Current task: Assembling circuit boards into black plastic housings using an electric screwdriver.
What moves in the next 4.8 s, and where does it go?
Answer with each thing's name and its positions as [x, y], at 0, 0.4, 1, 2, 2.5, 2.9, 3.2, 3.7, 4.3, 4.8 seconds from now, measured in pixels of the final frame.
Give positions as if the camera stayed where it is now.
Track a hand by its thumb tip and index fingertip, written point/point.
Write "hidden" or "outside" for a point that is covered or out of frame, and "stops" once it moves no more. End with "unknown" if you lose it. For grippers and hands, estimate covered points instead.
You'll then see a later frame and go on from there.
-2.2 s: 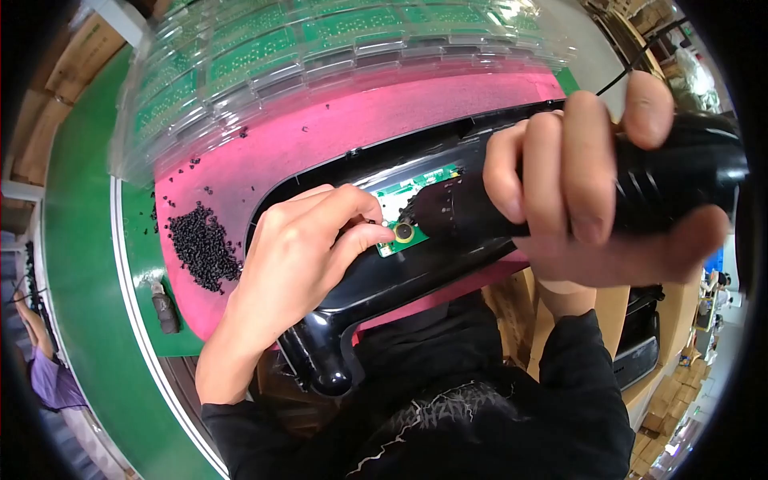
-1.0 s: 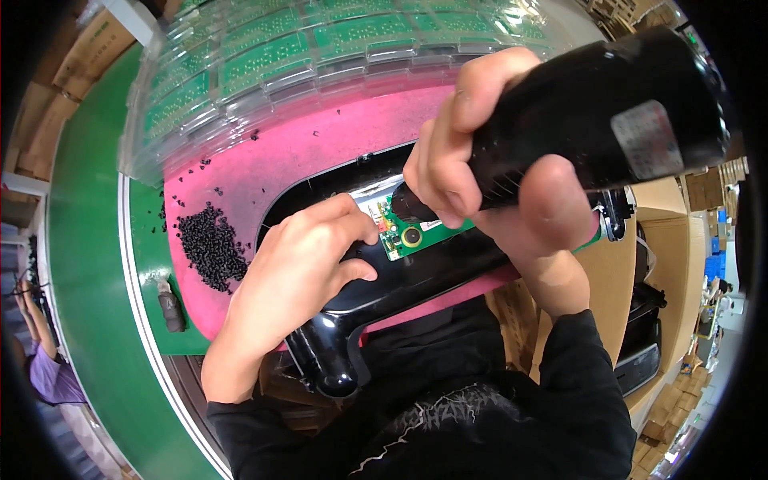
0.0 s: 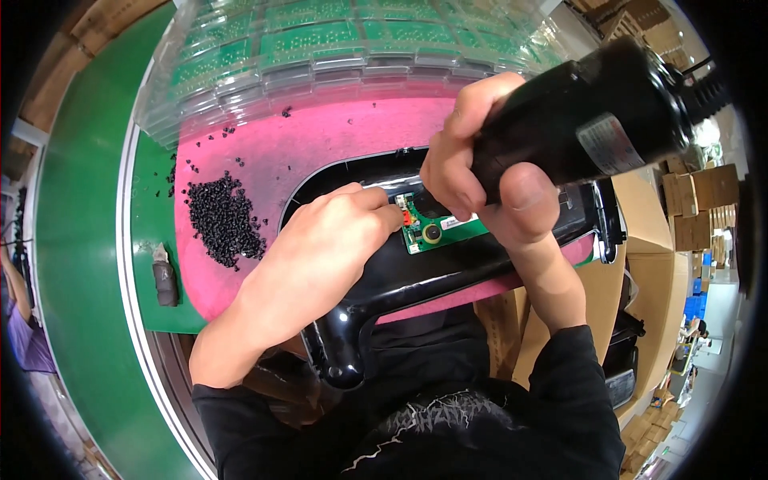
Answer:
black electric screwdriver: [558, 132] [576, 177] [608, 226] [605, 208] [594, 209] [569, 208] [579, 200] [610, 239] [613, 251] [616, 250]
left hand: [376, 237]/[386, 222] [389, 224]/[399, 199] [419, 234]/[410, 228] [417, 227]/[424, 207] [404, 195]/[390, 194] [412, 205]/[397, 202] [408, 224]/[406, 217] [425, 247]/[420, 230] [426, 253]/[421, 233] [425, 265]/[419, 235]
right hand: [508, 180]/[453, 104] [652, 192]/[562, 123] [724, 258]/[689, 185] [696, 209]/[648, 148] [626, 234]/[537, 165] [513, 271]/[485, 181] [571, 256]/[491, 169] [713, 267]/[676, 200] [688, 337]/[665, 229] [678, 333]/[652, 229]

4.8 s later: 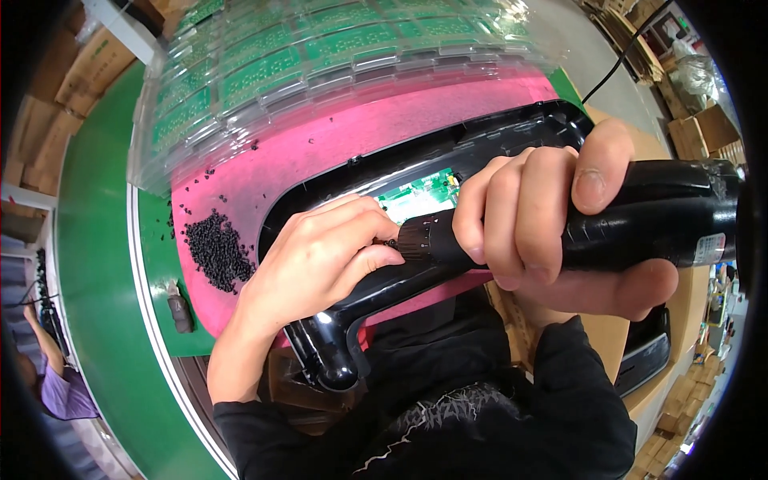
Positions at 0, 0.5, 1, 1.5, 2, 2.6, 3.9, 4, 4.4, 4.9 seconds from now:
black electric screwdriver: [570, 222] [599, 156] [576, 136] [517, 102] [525, 84] stops
black plastic housing with circuit board: [432, 222] [432, 222] [432, 222] [449, 207] [462, 174] hidden hidden hidden hidden [120, 384]
black plastic housing: hidden hidden hidden hidden [657, 269] [657, 269] [688, 239] [661, 218] [506, 170] [490, 200]
left hand: [396, 264]/[385, 237] [366, 247]/[310, 190] [310, 190]/[289, 165] [331, 195]/[324, 173] [314, 210]/[306, 196] [364, 161]/[365, 142] [249, 115]/[241, 98] [235, 129]/[228, 110] [306, 167]/[307, 131] [363, 200]/[363, 175]
right hand: [671, 317]/[601, 189] [613, 172]/[544, 118] [545, 173]/[500, 126] [558, 58]/[545, 62] [663, 147]/[678, 135] [562, 220]/[559, 224] [624, 214]/[643, 194] [560, 265]/[569, 240] [394, 344]/[373, 332] outside

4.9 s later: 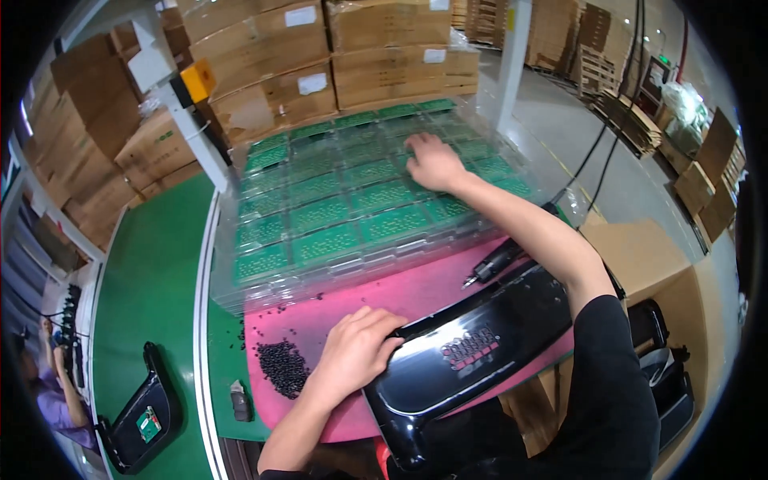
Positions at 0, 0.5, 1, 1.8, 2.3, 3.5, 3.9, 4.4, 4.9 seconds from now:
black plastic housing: [492, 336] [482, 349] [485, 345] [476, 341] stops
green circuit board: [398, 112] [398, 112] [361, 104] [469, 382] [474, 414] [458, 338] [457, 337] [453, 338] [445, 346]
left hand: [399, 342]/[400, 324] [411, 339]/[410, 327] [406, 328]/[404, 315] [440, 414]/[469, 355] [437, 435]/[467, 396] [417, 378]/[416, 333] [417, 378]/[416, 337] [418, 377]/[417, 335] [436, 367]/[423, 327]
right hand: [414, 162]/[409, 144] [377, 138]/[369, 127] [384, 127]/[371, 101] [486, 377]/[483, 333] [518, 382]/[499, 382] [492, 352]/[484, 313] [491, 351]/[485, 314] [493, 351]/[482, 313] [516, 342]/[499, 292]

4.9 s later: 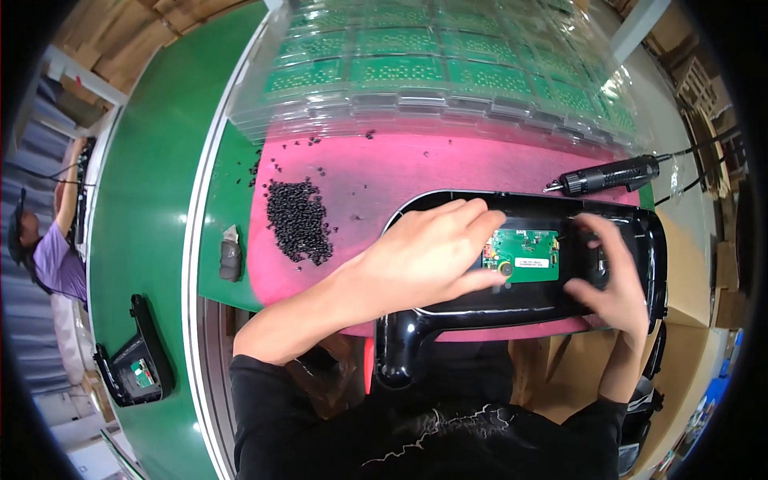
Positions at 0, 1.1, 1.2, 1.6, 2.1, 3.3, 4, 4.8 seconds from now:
black electric screwdriver: [608, 176] [657, 189] [660, 238] [673, 303] [677, 313] [661, 227] [660, 235] [647, 286]
left hand: [493, 278]/[497, 219] [410, 152]/[413, 145] [484, 216]/[487, 208] [505, 256]/[508, 243] [500, 258]/[508, 245] [484, 271]/[481, 257] [486, 268]/[480, 256] [500, 256]/[502, 242]
right hand: [574, 288]/[582, 221] [711, 186]/[684, 152] [740, 251]/[711, 209] unknown

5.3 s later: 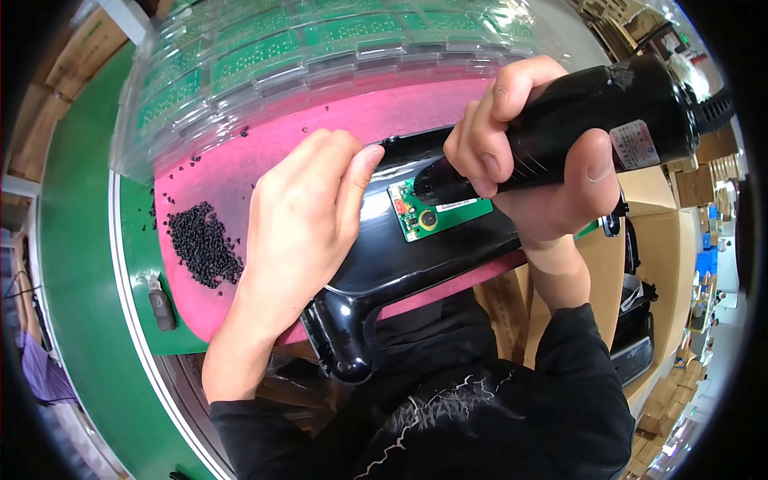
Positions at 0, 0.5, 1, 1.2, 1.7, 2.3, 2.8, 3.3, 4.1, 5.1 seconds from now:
black electric screwdriver: [558, 134] [516, 92] [612, 193] [613, 207] [579, 181] [570, 194] [598, 213] [580, 196] [569, 200] [614, 235]
left hand: [369, 154]/[351, 161] [376, 183]/[372, 178] [417, 224]/[396, 211] [418, 239]/[399, 222] [388, 202]/[373, 201] [416, 240]/[397, 218] [420, 244]/[412, 231] [390, 196]/[388, 188] [408, 247]/[413, 212] [405, 229]/[407, 213]
right hand: [609, 145]/[478, 93] [502, 109]/[411, 84] unknown

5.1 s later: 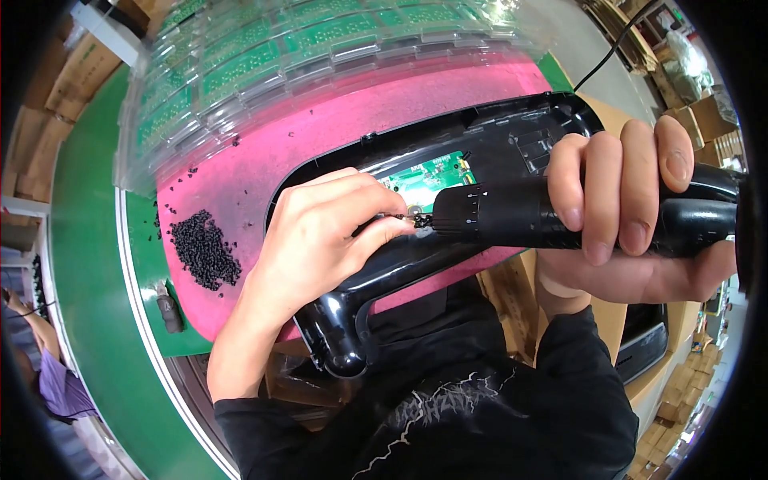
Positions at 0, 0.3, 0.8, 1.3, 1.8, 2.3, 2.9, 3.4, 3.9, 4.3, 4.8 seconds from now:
black electric screwdriver: [600, 214] [593, 221] [596, 222] [624, 153] [604, 126] [568, 113] [557, 73] stops
black plastic housing: [444, 210] [444, 210] [444, 210] [444, 210] [444, 210] [444, 210] [476, 190] [477, 199] [490, 180] [28, 266] [95, 309]
green circuit board: [426, 187] [426, 187] [426, 187] [426, 187] [426, 187] [426, 187] [447, 199] [421, 231] [433, 232] [68, 301] hidden
left hand: [392, 224]/[392, 207] [403, 232]/[396, 214] [396, 229]/[392, 210] [409, 266]/[379, 171] [348, 184]/[324, 173] [337, 174]/[333, 131] [357, 181]/[344, 164] [340, 215]/[332, 200] [291, 262]/[290, 229] [119, 375]/[105, 356] [99, 352]/[95, 334]
right hand: [728, 285]/[678, 167] [693, 343]/[664, 200] [697, 330]/[646, 182] [699, 195]/[593, 108] [653, 147]/[530, 106] [606, 62]/[562, 60] [735, 219]/[733, 164] unknown

